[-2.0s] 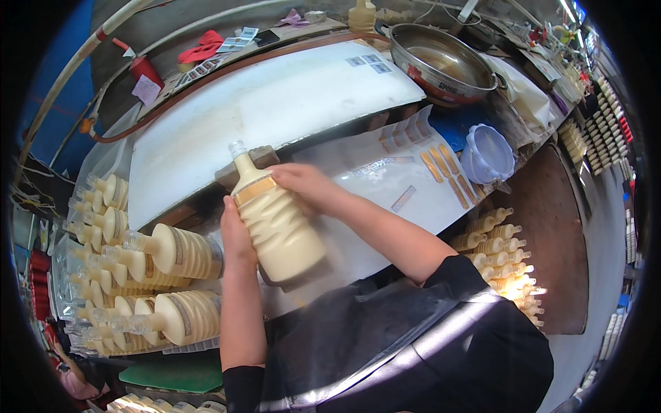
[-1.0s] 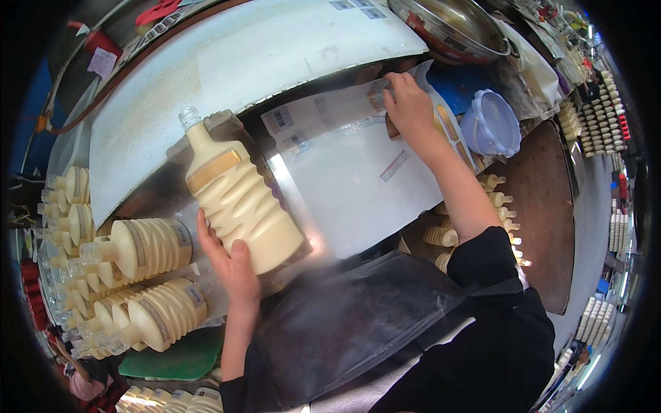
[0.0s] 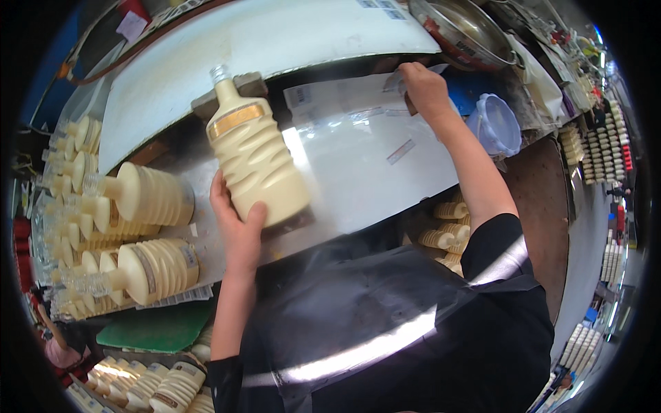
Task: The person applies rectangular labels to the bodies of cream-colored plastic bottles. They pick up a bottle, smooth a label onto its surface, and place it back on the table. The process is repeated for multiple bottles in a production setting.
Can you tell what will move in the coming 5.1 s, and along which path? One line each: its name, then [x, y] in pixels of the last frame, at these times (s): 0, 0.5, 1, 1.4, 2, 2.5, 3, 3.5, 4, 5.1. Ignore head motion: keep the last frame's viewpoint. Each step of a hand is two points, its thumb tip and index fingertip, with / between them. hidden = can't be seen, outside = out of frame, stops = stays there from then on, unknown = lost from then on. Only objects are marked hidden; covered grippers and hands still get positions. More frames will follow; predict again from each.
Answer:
flat brown scraper: [411, 104] [452, 59] [456, 70] [459, 81] [341, 233] [340, 219] [336, 221] [335, 223] [327, 223] [339, 224]
translucent rectangular label with gold emblem: [395, 83] [436, 31] [427, 39] [419, 47] [261, 206] [271, 199] stops
left hand: [261, 203]/[220, 169] [257, 205]/[217, 175] [261, 210]/[216, 180] [284, 224]/[224, 175] [264, 215]/[228, 181] [255, 200]/[235, 181] [247, 200]/[236, 182] [251, 200]/[235, 183] [257, 199]/[236, 182] [257, 199]/[233, 180]
right hand: [410, 76]/[405, 72] [455, 22]/[456, 18] [472, 37]/[476, 38] [428, 39]/[429, 39] [294, 189]/[290, 190] [309, 176]/[307, 174] [296, 179]/[298, 159] [294, 180]/[294, 162] [285, 183]/[301, 147] [294, 184]/[298, 168]

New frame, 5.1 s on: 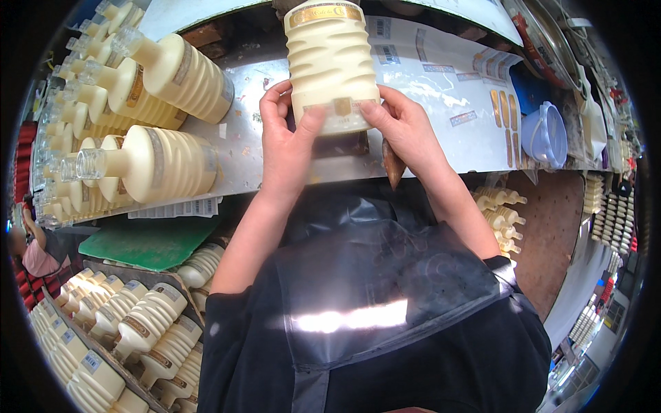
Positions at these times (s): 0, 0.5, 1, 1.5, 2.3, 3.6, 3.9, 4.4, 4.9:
flat brown scraper: [393, 163] [393, 163] [401, 155] [391, 163] [401, 160] [420, 166] [415, 169] [396, 165] [393, 167]
translucent rectangular label with gold emblem: [342, 107] [340, 106] [337, 106] [334, 105] [341, 104] [330, 106] [326, 107] [340, 109] [338, 109]
left hand: [320, 105]/[291, 83] [321, 108]/[290, 83] [319, 107]/[288, 84] [297, 105]/[290, 84] [316, 124]/[291, 88] [322, 135]/[293, 96] [319, 134]/[289, 95] [304, 116]/[292, 98] [306, 115]/[293, 97]
right hand: [360, 105]/[362, 94] [368, 97]/[358, 89] [376, 94]/[361, 87] [366, 106]/[361, 93] [380, 97]/[368, 90] [396, 124]/[370, 100] [390, 126]/[366, 98] [365, 109]/[360, 95] [359, 111]/[359, 91]

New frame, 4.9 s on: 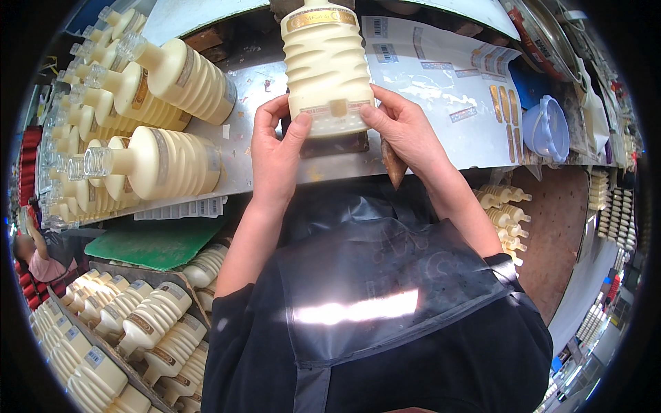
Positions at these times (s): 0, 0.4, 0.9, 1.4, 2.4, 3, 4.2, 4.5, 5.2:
flat brown scraper: [393, 163] [391, 163] [390, 162] [375, 104] [393, 124] [357, 130] [357, 126] [365, 129] [371, 130]
left hand: [306, 113]/[293, 97] [327, 119]/[289, 90] [331, 118]/[289, 90] [338, 126]/[287, 89] [297, 107]/[283, 84] [336, 135]/[298, 92] [336, 131]/[307, 91] [340, 136]/[296, 89] [298, 107]/[293, 85]
right hand: [357, 108]/[358, 90] [355, 109]/[357, 91] [356, 108]/[357, 91] [365, 94]/[363, 70] [395, 111]/[400, 100] [366, 125]/[369, 107] [362, 118]/[366, 102] [372, 114]/[377, 98] [378, 122]/[384, 105]

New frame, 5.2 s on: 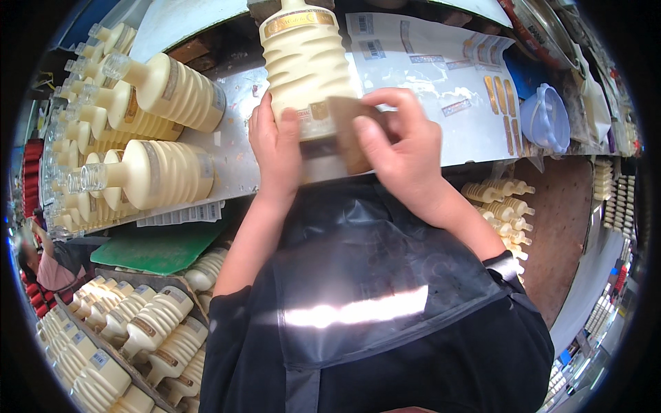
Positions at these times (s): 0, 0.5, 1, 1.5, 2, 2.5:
flat brown scraper: [354, 130] [373, 119] [369, 87] [341, 129] [324, 133] [370, 123]
translucent rectangular label with gold emblem: [318, 110] [319, 113] [321, 110] [342, 104] [347, 103] [327, 112]
left hand: [282, 111]/[279, 89] [276, 116]/[276, 94] [280, 119]/[278, 93] [324, 131]/[284, 91] [316, 128]/[288, 91] [317, 140]/[283, 100]
right hand: [362, 121]/[367, 104] [375, 106]/[381, 93] [368, 89]/[376, 70] [347, 164]/[337, 156] [332, 169]/[316, 154] [370, 110]/[375, 103]

